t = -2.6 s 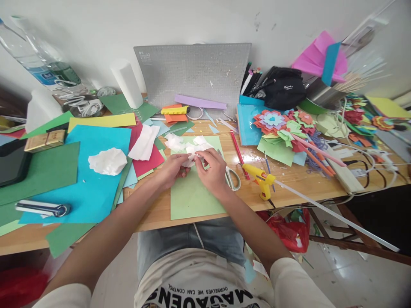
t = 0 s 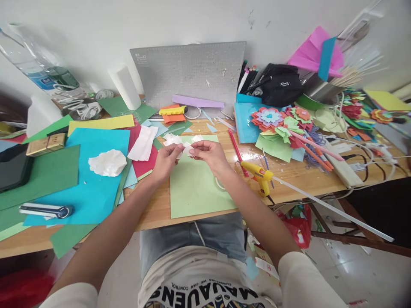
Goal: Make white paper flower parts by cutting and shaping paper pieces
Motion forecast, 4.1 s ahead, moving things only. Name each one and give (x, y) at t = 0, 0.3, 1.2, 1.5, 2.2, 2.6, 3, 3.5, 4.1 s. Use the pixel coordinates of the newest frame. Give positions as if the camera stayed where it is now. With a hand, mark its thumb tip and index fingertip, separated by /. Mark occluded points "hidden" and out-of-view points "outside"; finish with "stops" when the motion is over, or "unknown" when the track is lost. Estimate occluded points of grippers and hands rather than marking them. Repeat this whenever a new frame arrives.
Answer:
left hand: (185, 146)/(181, 157) (192, 151)/(190, 152) (191, 153)/(189, 155) (191, 152)/(188, 155) (189, 148)/(189, 157) (186, 151)/(186, 160) (187, 149)/(189, 154) (189, 150)/(181, 160) (173, 140)/(168, 142)
right hand: (188, 150)/(191, 147) (191, 151)/(193, 149) (189, 154)/(189, 151) (197, 146)/(195, 150) (194, 149)/(190, 148) (193, 150)/(191, 148) (198, 146)/(199, 147) (193, 152)/(188, 152) (198, 151)/(194, 148)

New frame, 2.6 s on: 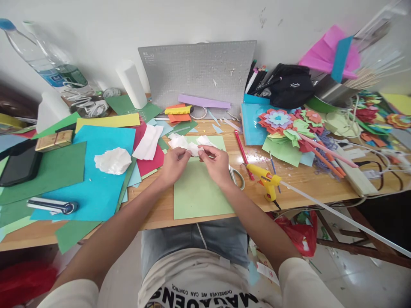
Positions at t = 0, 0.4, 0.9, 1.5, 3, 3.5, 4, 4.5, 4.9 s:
left hand: (192, 151)/(190, 161) (192, 150)/(195, 155) (194, 151)/(187, 161) (179, 140)/(173, 142) (191, 155)/(193, 152) (198, 151)/(195, 153) (198, 151)/(196, 149) (196, 150)/(193, 155) (194, 149)/(191, 161)
right hand: (199, 151)/(196, 149) (204, 146)/(205, 147) (198, 152)/(193, 152) (204, 152)/(200, 149) (201, 150)/(201, 152) (199, 151)/(200, 159) (199, 152)/(201, 159) (197, 153)/(199, 162) (196, 155)/(197, 152)

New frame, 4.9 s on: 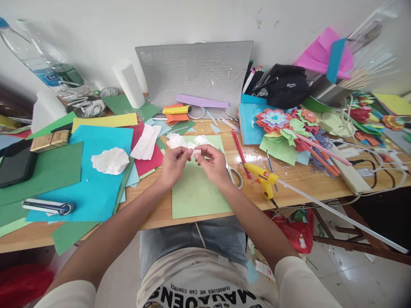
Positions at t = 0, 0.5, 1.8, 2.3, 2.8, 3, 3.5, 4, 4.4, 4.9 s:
small white tissue paper piece: (195, 153) (197, 152) (194, 151) (195, 152) (196, 152) (196, 151) (195, 149) (159, 130) (164, 134) (185, 147)
left hand: (192, 149)/(189, 160) (197, 153)/(196, 151) (195, 151)/(193, 153) (196, 151)/(194, 153) (194, 151)/(192, 152) (195, 152)/(193, 152) (192, 151)/(188, 150) (163, 133)/(155, 134) (168, 134)/(161, 133) (189, 147)/(184, 147)
right hand: (194, 154)/(195, 151) (199, 150)/(199, 156) (195, 156)/(194, 155) (196, 154)/(196, 155) (200, 152)/(200, 155) (197, 153)/(197, 155) (202, 148)/(201, 151) (189, 141)/(191, 148) (186, 128)/(185, 128) (187, 151)/(186, 151)

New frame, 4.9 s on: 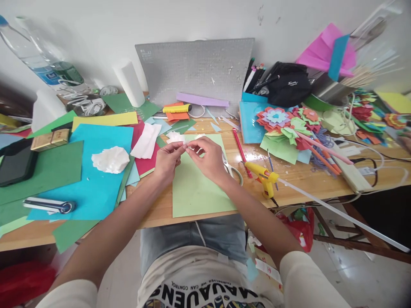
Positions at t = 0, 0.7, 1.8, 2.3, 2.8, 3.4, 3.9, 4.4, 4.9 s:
small white tissue paper piece: (186, 146) (191, 147) (192, 147) (193, 148) (191, 145) (162, 129) (170, 135) (188, 145) (192, 148)
left hand: (189, 146)/(184, 146) (196, 153)/(188, 147) (192, 149)/(185, 146) (194, 150)/(187, 148) (189, 147)/(182, 144) (165, 134)/(158, 130) (171, 136)/(166, 135) (191, 148)/(185, 145) (196, 152)/(191, 149)
right hand: (188, 150)/(186, 150) (193, 149)/(190, 151) (196, 145)/(195, 150) (192, 147)/(192, 152) (196, 143)/(195, 149) (192, 140)/(195, 149) (188, 129)/(185, 130) (187, 146)/(189, 147) (194, 146)/(193, 149)

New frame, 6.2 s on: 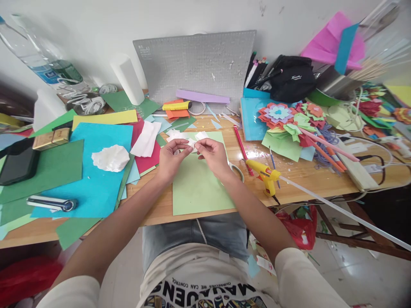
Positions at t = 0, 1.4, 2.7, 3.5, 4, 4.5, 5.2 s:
small white tissue paper piece: (193, 145) (191, 145) (191, 145) (191, 146) (185, 152) (183, 149) (183, 144)
left hand: (194, 149)/(189, 144) (189, 146)/(183, 142) (183, 142)/(177, 139) (189, 145)/(183, 138) (170, 131)/(169, 121) (185, 154)/(184, 156) (175, 130)/(185, 133)
right hand: (195, 145)/(195, 148) (195, 144)/(195, 147) (195, 143)/(196, 148) (196, 142)/(195, 143) (202, 140)/(200, 143) (203, 139)/(200, 143) (197, 145)/(195, 142)

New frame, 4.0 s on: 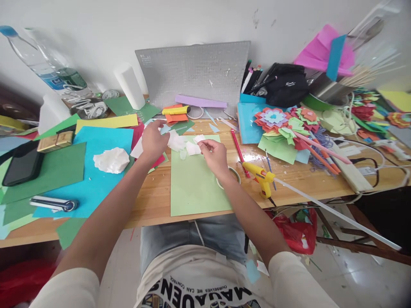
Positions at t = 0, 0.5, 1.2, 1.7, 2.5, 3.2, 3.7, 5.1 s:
small white tissue paper piece: (183, 154) (181, 151) (181, 147) (189, 149) stops
left hand: (169, 134)/(168, 125) (183, 157)/(183, 158) (174, 134)/(182, 136) (193, 151)/(191, 139) (191, 148)/(188, 150) (190, 147)/(189, 150) (189, 147)/(188, 149) (192, 149)/(187, 152)
right hand: (199, 143)/(197, 146) (200, 142)/(198, 146) (194, 148)/(193, 145) (189, 150)/(193, 152) (195, 147)/(198, 144) (197, 143)/(196, 144) (206, 139)/(205, 141) (198, 142)/(195, 147)

